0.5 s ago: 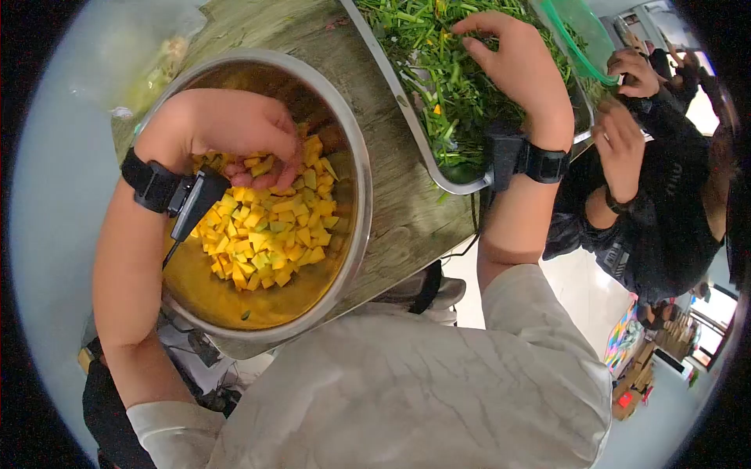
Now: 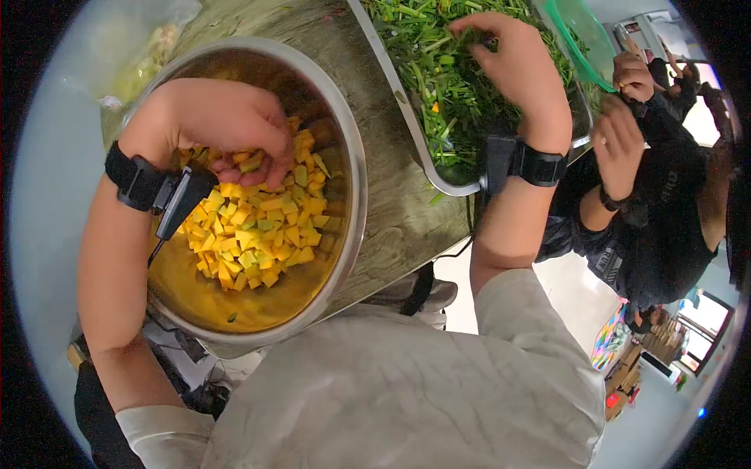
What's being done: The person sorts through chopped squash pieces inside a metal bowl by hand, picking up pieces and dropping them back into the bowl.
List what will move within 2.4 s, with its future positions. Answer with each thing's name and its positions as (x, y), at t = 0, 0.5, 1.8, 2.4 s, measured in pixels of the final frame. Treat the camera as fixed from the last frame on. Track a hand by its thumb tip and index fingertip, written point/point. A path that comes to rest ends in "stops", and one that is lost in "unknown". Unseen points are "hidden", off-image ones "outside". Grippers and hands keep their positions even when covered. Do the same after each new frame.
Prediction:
handful of chopped yellow squash pieces: (246, 161) (246, 160) (263, 175) hidden
left hand: (279, 167)/(268, 190) (278, 167)/(267, 190) (299, 121)/(295, 183) (185, 255)/(193, 221)
right hand: (469, 32)/(464, 21) (446, 89)/(453, 70) (327, 95)/(326, 56) (453, 113)/(457, 101)

